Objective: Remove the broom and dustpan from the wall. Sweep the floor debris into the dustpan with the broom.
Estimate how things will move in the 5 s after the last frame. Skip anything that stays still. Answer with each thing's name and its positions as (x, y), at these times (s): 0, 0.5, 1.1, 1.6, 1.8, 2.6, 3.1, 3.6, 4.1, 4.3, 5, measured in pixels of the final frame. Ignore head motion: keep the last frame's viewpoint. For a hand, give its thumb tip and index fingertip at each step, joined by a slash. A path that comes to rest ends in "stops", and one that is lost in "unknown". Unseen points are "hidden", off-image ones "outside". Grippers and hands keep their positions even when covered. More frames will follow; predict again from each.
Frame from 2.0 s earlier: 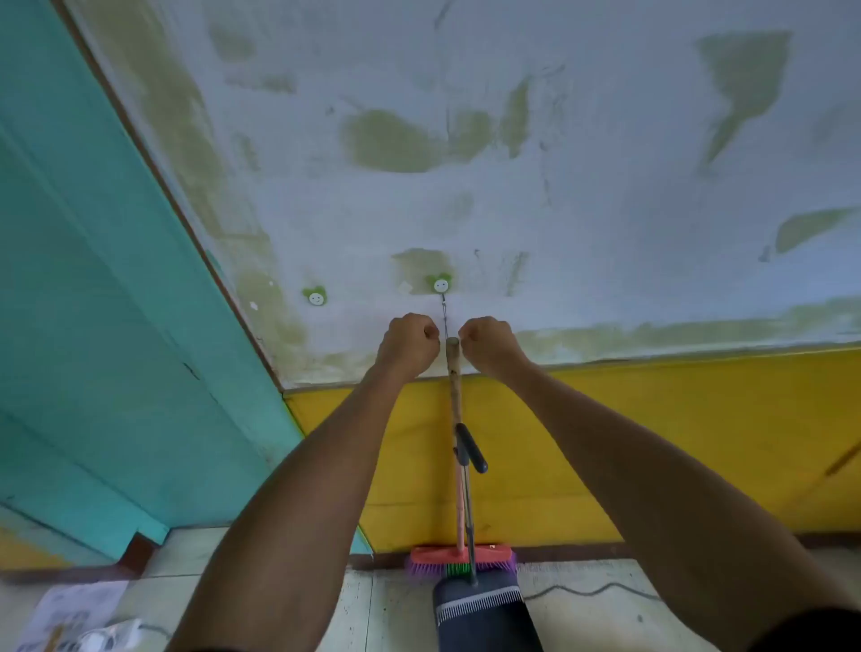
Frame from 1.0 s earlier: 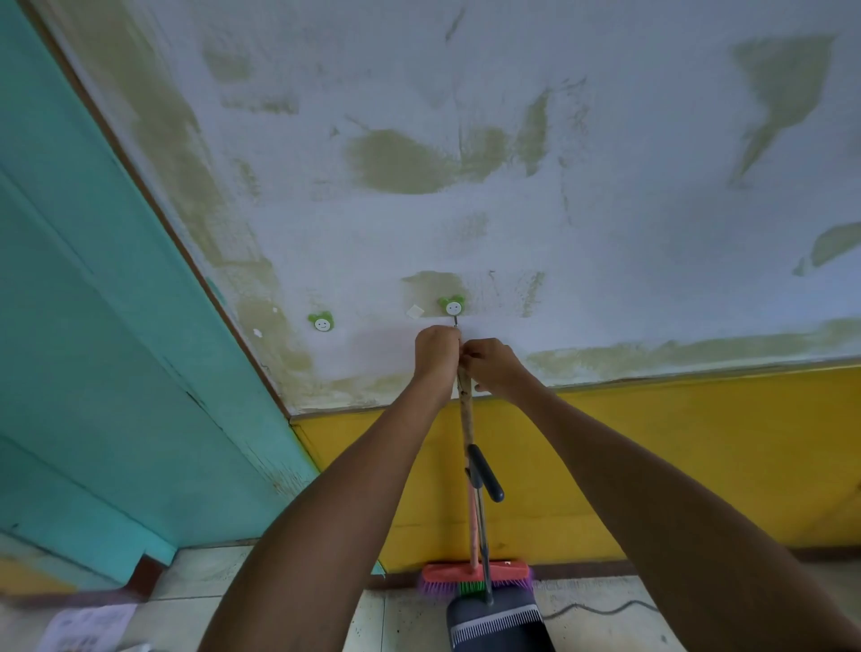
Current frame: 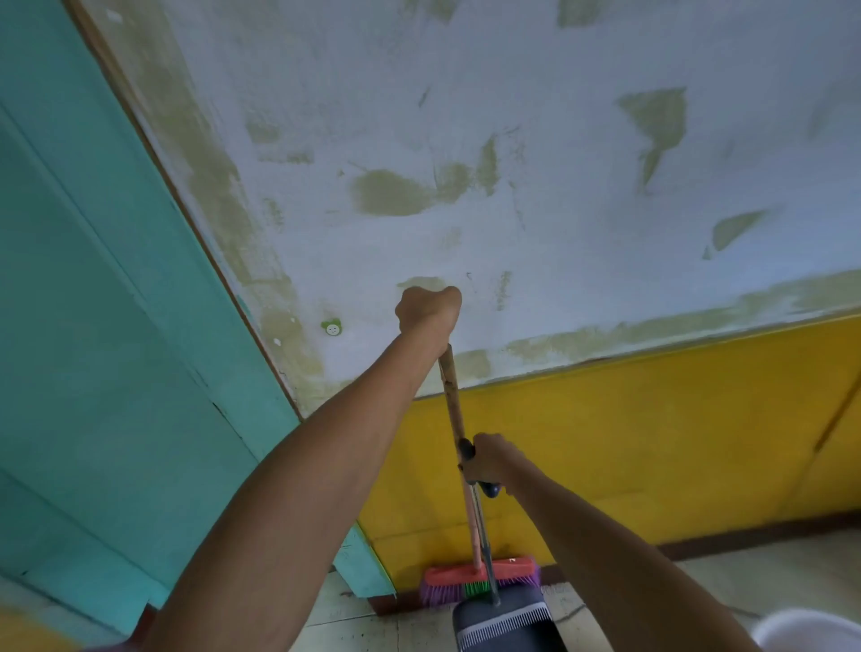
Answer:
red broom with wooden handle: (468, 504) (437, 622) outside outside outside hidden hidden hidden hidden hidden hidden
dark gray long-handled dustpan: (500, 616) outside outside outside outside hidden hidden hidden hidden hidden hidden
left hand: (449, 304)/(444, 307) (482, 440)/(512, 416) outside unknown
right hand: (467, 472)/(477, 464) (499, 498)/(491, 534) outside unknown

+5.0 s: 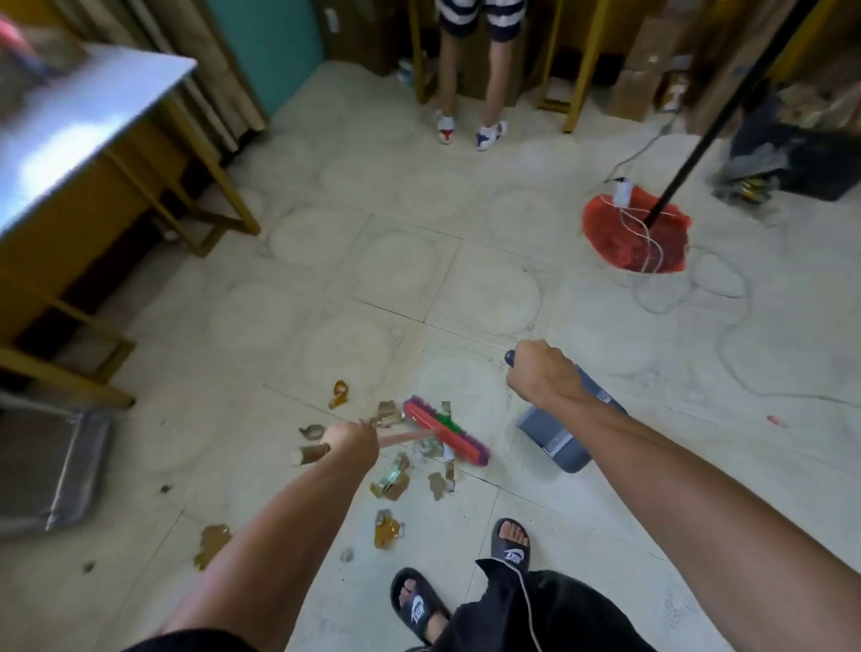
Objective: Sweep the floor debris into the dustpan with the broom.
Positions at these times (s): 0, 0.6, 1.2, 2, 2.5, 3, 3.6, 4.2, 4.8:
red broom with wooden handle: (406, 436) (274, 447) (298, 460) (200, 583) (266, 572) (325, 563) (376, 534) (432, 537) (426, 600)
dark gray long-handled dustpan: (562, 430) (419, 497) (433, 485) (460, 525) (388, 509) (454, 522) (520, 526) (519, 536) (535, 551)
scraps of peel and paper debris: (401, 477) (307, 530) (360, 497) (380, 496) (380, 496) (386, 511) (449, 531) (462, 536) (464, 548)
left hand: (359, 444)/(356, 430) (217, 488)/(220, 484) (289, 506)/(287, 503) outside unknown
right hand: (529, 375)/(519, 379) (373, 434)/(373, 439) (393, 439)/(395, 442) (412, 468)/(417, 469) (328, 457)/(339, 457) (375, 490)/(384, 495) (473, 465)/(482, 471) (472, 496)/(478, 502) (497, 498)/(507, 492)

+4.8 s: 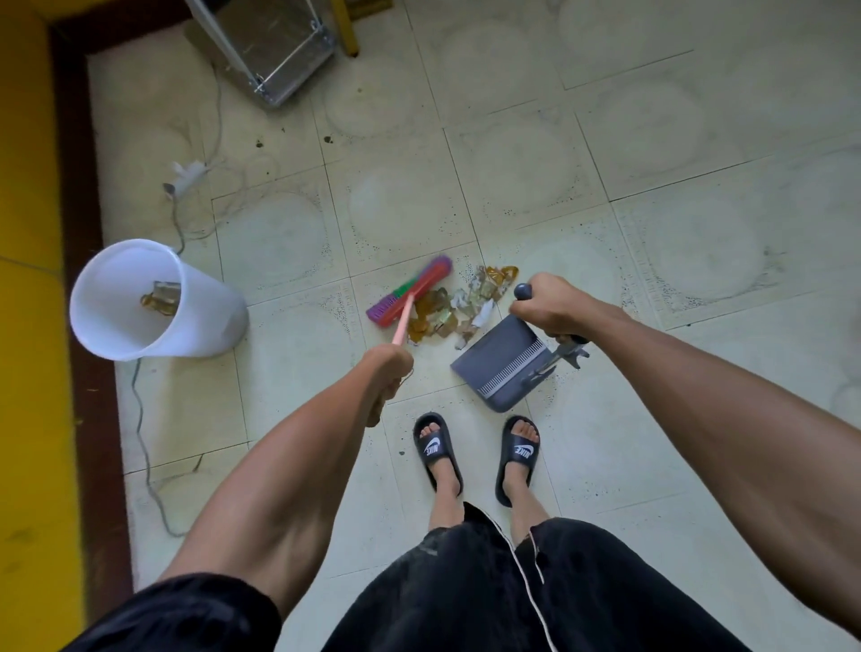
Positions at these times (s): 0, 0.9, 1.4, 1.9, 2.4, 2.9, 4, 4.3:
red broom with wooden handle: (405, 316) (489, 305) (507, 248) (528, 347) (536, 272) (581, 250) (498, 351) (469, 356)
dark gray long-handled dustpan: (504, 363) (520, 384) (540, 367) (552, 380) (557, 389) (537, 336) (524, 391) (501, 404)
scraps of peel and paper debris: (461, 304) (513, 342) (535, 322) (548, 353) (560, 361) (544, 310) (524, 367) (495, 377)
left hand: (396, 370)/(391, 384) (451, 347)/(446, 369) (484, 285)/(475, 282) (498, 389)/(487, 378) (491, 304)/(479, 306) (525, 256)/(528, 251) (449, 384)/(448, 381) (423, 376)/(405, 393)
right hand: (521, 307)/(534, 306) (550, 308)/(564, 322) (587, 309)/(599, 320) (589, 308)/(596, 323) (597, 334)/(610, 343) (592, 330)/(604, 339) (585, 325)/(588, 338) (562, 337)/(574, 358)

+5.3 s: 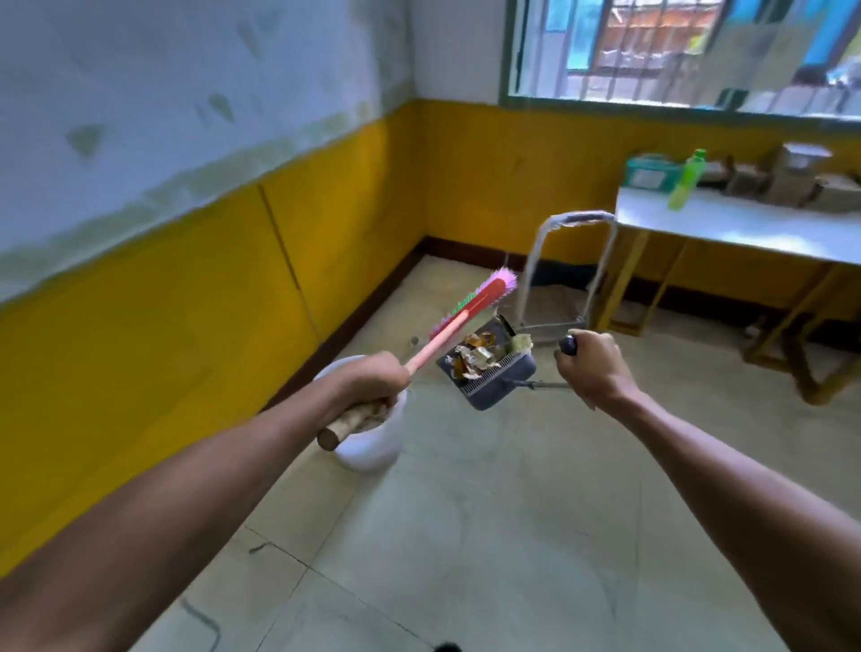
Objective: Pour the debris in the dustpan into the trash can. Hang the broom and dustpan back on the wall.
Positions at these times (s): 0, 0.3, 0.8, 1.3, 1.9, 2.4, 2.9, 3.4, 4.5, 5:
red broom with wooden handle: (437, 341) (381, 319) (341, 304) (360, 369) (336, 391) (347, 362) (360, 363) (359, 343) (269, 238) (52, 309)
dark gray long-handled dustpan: (490, 370) (426, 315) (401, 285) (391, 324) (373, 342) (384, 341) (389, 335) (399, 321) (358, 342) (225, 396)
scraps of peel and paper debris: (476, 358) (414, 303) (384, 290) (389, 351) (371, 361) (360, 412) stops
left hand: (398, 373)/(404, 388) (354, 364)/(361, 369) (329, 361)/(343, 366) (366, 432)/(375, 426) (341, 441)/(358, 445) (346, 415)/(365, 422) (357, 412)/(377, 417) (358, 389)/(376, 389) (232, 170)/(247, 180) outside/(27, 205)
right hand: (564, 351)/(568, 366) (479, 282)/(481, 294) (419, 238)/(432, 240) (392, 309)/(387, 307) (352, 317)/(348, 314) (365, 326)/(372, 324) (388, 306)/(392, 302) (382, 257)/(382, 263) (230, 139)/(243, 139) (62, 163)/(70, 168)

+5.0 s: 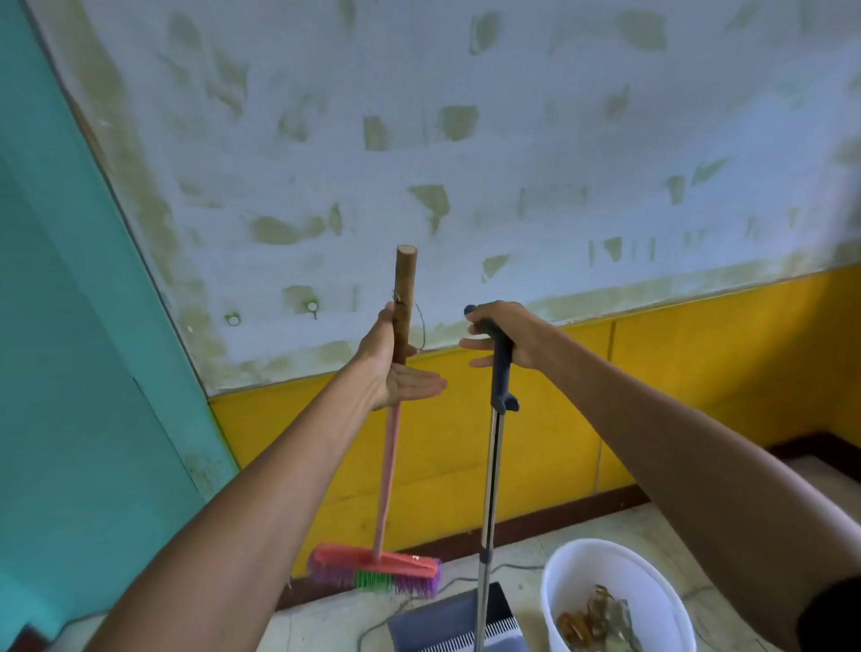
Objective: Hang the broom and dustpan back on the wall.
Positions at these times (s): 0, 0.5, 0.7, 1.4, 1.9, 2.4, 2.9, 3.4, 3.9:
red broom with wooden handle: (390, 450) (350, 390) (349, 339) (343, 257) (317, 231) (310, 233) (320, 235) (324, 222) (316, 222)
dark gray long-handled dustpan: (464, 624) (420, 500) (422, 447) (400, 365) (371, 357) (361, 353) (365, 355) (343, 345) (342, 359)
left hand: (400, 303)/(423, 357) (360, 308)/(349, 319) (357, 272)/(343, 285) (329, 160)/(326, 184) (301, 116)/(302, 147) (290, 110)/(291, 138) (294, 106)/(298, 145) (337, 222)/(317, 211) (336, 241)/(330, 251)
right hand: (464, 322)/(467, 325) (371, 277)/(361, 274) (350, 222)/(340, 240) (343, 150)/(310, 187) (307, 142)/(283, 157) (285, 208)/(293, 152) (296, 221)/(293, 202) (300, 202)/(302, 183) (285, 182)/(288, 167)

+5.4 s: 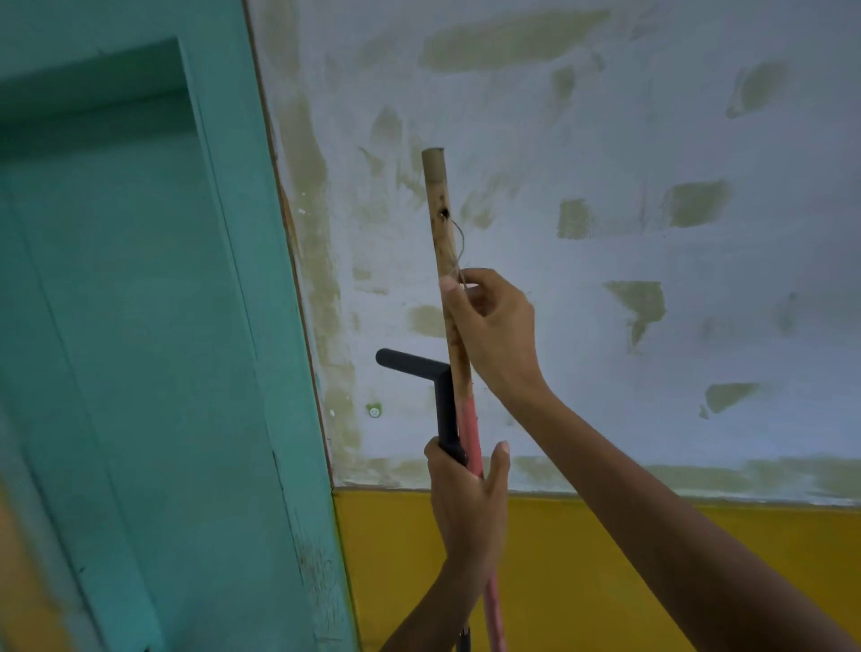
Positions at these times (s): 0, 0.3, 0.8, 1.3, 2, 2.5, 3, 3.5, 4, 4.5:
red broom with wooden handle: (465, 403) (470, 414) (483, 440) (488, 454) (463, 480) (470, 496) (491, 502) (473, 536) (453, 607) outside
dark gray long-handled dustpan: (448, 423) (452, 428) (471, 487) (479, 526) (454, 531) (464, 534) (485, 531) (462, 559) outside outside
left hand: (505, 440)/(463, 442) (493, 459)/(473, 454) (520, 505)/(489, 508) (516, 551)/(488, 539) (457, 358)/(467, 373) (445, 396)/(450, 398) (461, 428)/(473, 423) (452, 429)/(463, 429) (442, 441)/(451, 438) (434, 458)/(445, 455)
right hand: (449, 277)/(449, 285) (490, 299)/(481, 298) (466, 218)/(455, 207) (450, 263)/(457, 265) (448, 264)/(450, 315) (444, 382)/(448, 373) (462, 415)/(456, 394) (449, 400)/(456, 409) (437, 415)/(441, 423) (439, 440)/(456, 441)

